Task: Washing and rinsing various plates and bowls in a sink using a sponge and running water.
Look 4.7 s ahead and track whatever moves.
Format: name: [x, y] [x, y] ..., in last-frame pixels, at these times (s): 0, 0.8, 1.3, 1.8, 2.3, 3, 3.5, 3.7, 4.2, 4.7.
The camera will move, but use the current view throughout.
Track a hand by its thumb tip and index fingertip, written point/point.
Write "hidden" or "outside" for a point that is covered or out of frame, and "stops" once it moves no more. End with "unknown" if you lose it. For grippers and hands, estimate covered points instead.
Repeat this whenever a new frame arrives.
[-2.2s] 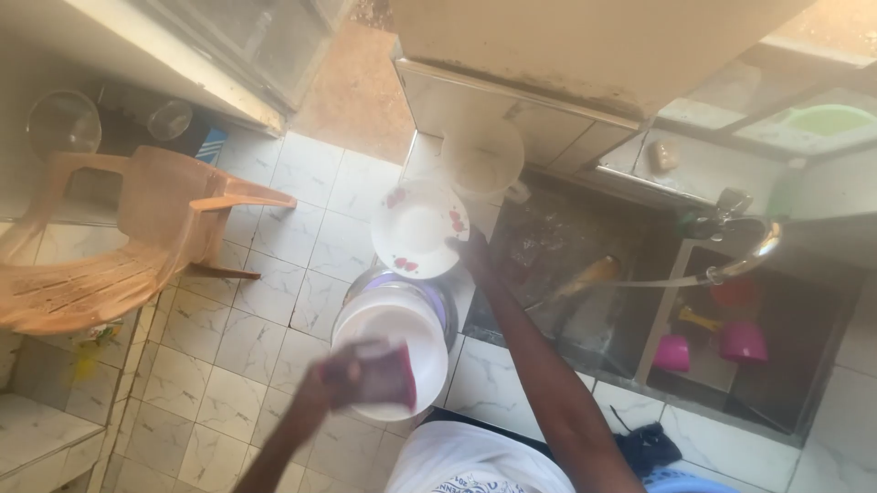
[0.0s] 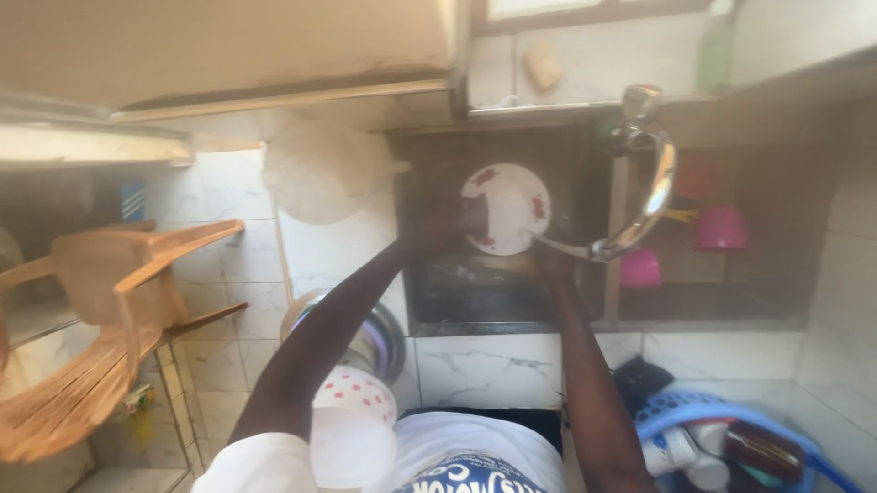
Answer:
maroon scouring sponge: [473, 218] [275, 367] [242, 368] [272, 280] [331, 302] [556, 271] [524, 300] [540, 312] [652, 314] hidden
white perforated plastic basket: [349, 430] [349, 436] [347, 444] [314, 297] [331, 250] [319, 252] stops
clear plastic jug: [326, 170] [326, 170] [326, 170] [326, 170] [326, 170] [326, 170] [326, 170] [389, 169] [552, 223] [551, 228]
left hand: [449, 211]/[454, 220] [267, 344]/[284, 334] [230, 339]/[250, 326] [256, 265]/[268, 254] [319, 280]/[331, 275] [539, 279]/[551, 261] [430, 136]/[409, 141] [470, 171]/[456, 167] [513, 238]/[522, 228] [516, 232]/[508, 216]
right hand: [535, 243]/[537, 242] [403, 382]/[403, 358] [406, 377]/[402, 342] [378, 280]/[370, 238] [412, 234]/[412, 224] [552, 253]/[544, 236] [521, 276]/[513, 261] [543, 280]/[536, 265] [711, 295]/[660, 250] [527, 264]/[530, 227]

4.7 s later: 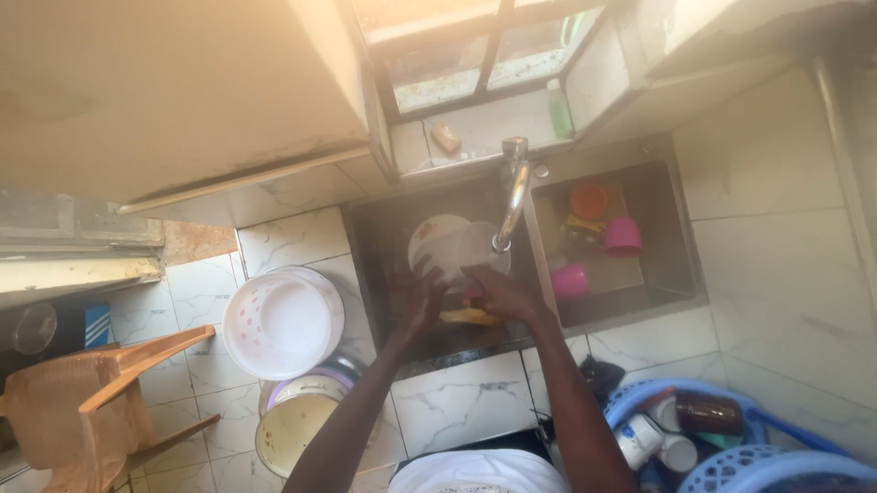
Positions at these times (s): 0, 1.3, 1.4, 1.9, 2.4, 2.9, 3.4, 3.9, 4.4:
clear plastic jug: [470, 257] [476, 318] [474, 316] [470, 319] [459, 316] [456, 317] [457, 317] [450, 342] [450, 351]
chrome faucet: [517, 192] [527, 198] [529, 198] [532, 193] [532, 194] [530, 196] [526, 203] [517, 194] [499, 199]
left hand: [452, 272]/[446, 263] [442, 285]/[447, 280] [451, 291]/[452, 283] [430, 292]/[435, 283] [407, 293]/[418, 285] [422, 281]/[439, 275] [424, 277]/[449, 274] [425, 340]/[410, 307] [414, 330]/[412, 309]
right hand: [466, 296]/[463, 267] [518, 163]/[506, 158] [514, 165]/[507, 161] [495, 167]/[520, 158] [524, 152]/[530, 152] [504, 143]/[508, 139] [503, 150]/[514, 157] [510, 153]/[504, 164] [506, 142]/[507, 158]

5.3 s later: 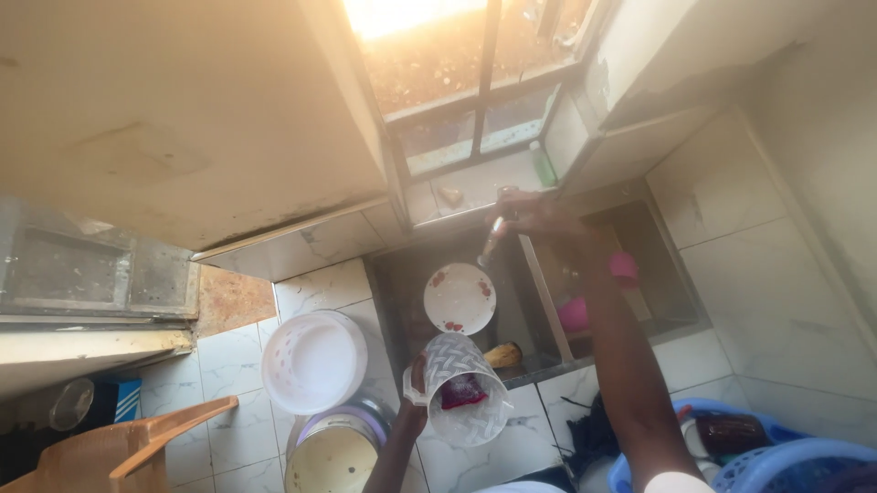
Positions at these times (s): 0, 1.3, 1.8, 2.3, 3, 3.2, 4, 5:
maroon scouring sponge: [463, 392] hidden hidden hidden [423, 324] [434, 346] hidden hidden
clear plastic jug: [463, 388] [460, 321] [457, 307] [448, 301] [427, 308] [424, 304] [454, 283] [460, 293]
chrome faucet: [496, 230] [470, 181] stops
left hand: [428, 365]/[430, 347] [429, 302]/[417, 286] [433, 311]/[431, 307] [433, 320]/[427, 302] [411, 307]/[409, 301] [407, 303]/[419, 297] [420, 273]/[442, 281] [428, 282]/[445, 279]
right hand: [497, 225]/[502, 237] [457, 328]/[452, 313] [454, 332]/[448, 312] [450, 332]/[445, 308] [424, 347]/[424, 327] [422, 361]/[423, 356] [412, 322]/[418, 315] [414, 340]/[423, 325]

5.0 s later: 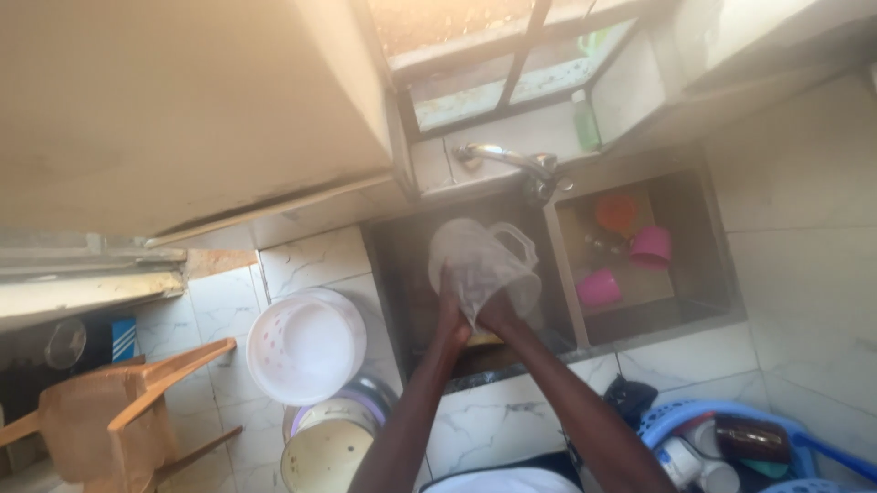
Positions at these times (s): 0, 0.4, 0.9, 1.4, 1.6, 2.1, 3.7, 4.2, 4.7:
clear plastic jug: [480, 271] [481, 266] [457, 276] [459, 269] [453, 271] [455, 257] [473, 270] [472, 272] [467, 295]
left hand: [444, 258]/[462, 253] [456, 259]/[441, 261] [437, 266]/[463, 275] [429, 261]/[455, 258] [430, 254]/[445, 252] [438, 257]/[454, 251] [445, 273]/[463, 266] [454, 290]/[451, 277] [429, 265]/[432, 260]
right hand: [429, 330]/[437, 305] [462, 334]/[462, 307] [445, 336]/[446, 310] [439, 297]/[443, 285] [449, 294]/[453, 283] [444, 300]/[449, 308] [462, 301]/[458, 300] [465, 327]/[450, 314] [453, 307]/[446, 324]

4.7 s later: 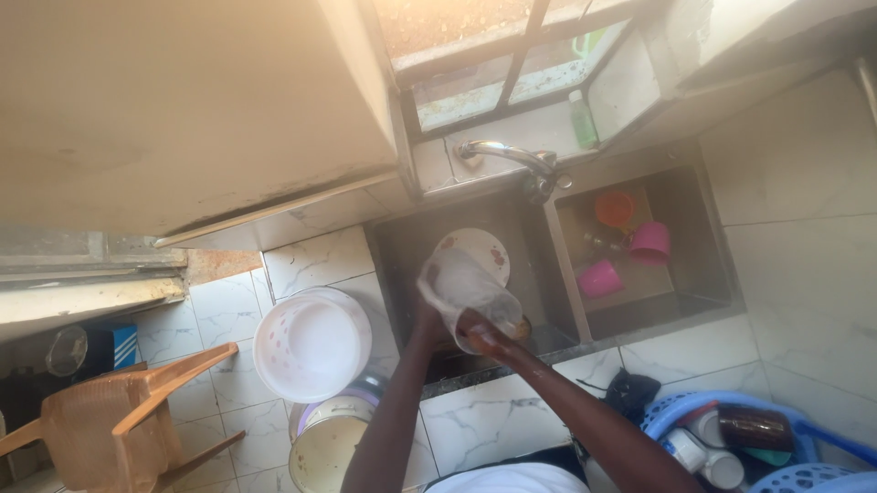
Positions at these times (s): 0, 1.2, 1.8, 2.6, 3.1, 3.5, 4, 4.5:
maroon scouring sponge: hidden [456, 275] [462, 283] [469, 293] [478, 295] [483, 304] [468, 275] hidden
clear plastic jug: [470, 297] [473, 296] [473, 302] [443, 273] [450, 278] [459, 287] [477, 287] [475, 290]
left hand: [431, 268]/[434, 263] [447, 262]/[429, 261] [437, 264]/[431, 263] [398, 259]/[393, 261] [413, 258]/[405, 266] [426, 268]/[419, 267] [442, 255]/[437, 259] [461, 302]/[449, 283]
right hand: [457, 308]/[450, 325] [444, 304]/[432, 308] [474, 308]/[457, 305] [460, 306]/[462, 292] [489, 299]/[484, 295] [479, 310]/[476, 300] [456, 270]/[453, 277] [457, 292]/[461, 298]

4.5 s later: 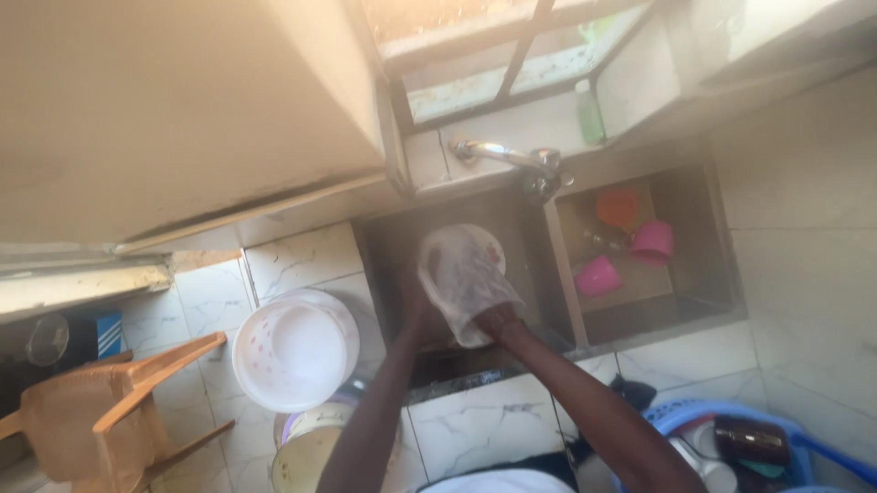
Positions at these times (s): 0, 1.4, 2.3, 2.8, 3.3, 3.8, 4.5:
maroon scouring sponge: hidden hidden [475, 293] [515, 279] [537, 290] [519, 280] [487, 265]
clear plastic jug: [467, 285] [488, 294] [508, 290] [479, 317] [480, 313] [484, 312] [458, 304]
left hand: [452, 298]/[440, 275] [432, 282]/[458, 280] [469, 320]/[481, 334] [477, 323]/[484, 314] [448, 317]/[451, 300] [505, 348]/[482, 328] [448, 298]/[452, 286]
right hand: [449, 282]/[453, 289] [512, 279]/[496, 271] [466, 304]/[478, 272] [501, 269]/[499, 255] [531, 278]/[515, 264] [535, 250]/[530, 233] [472, 269]/[489, 241]

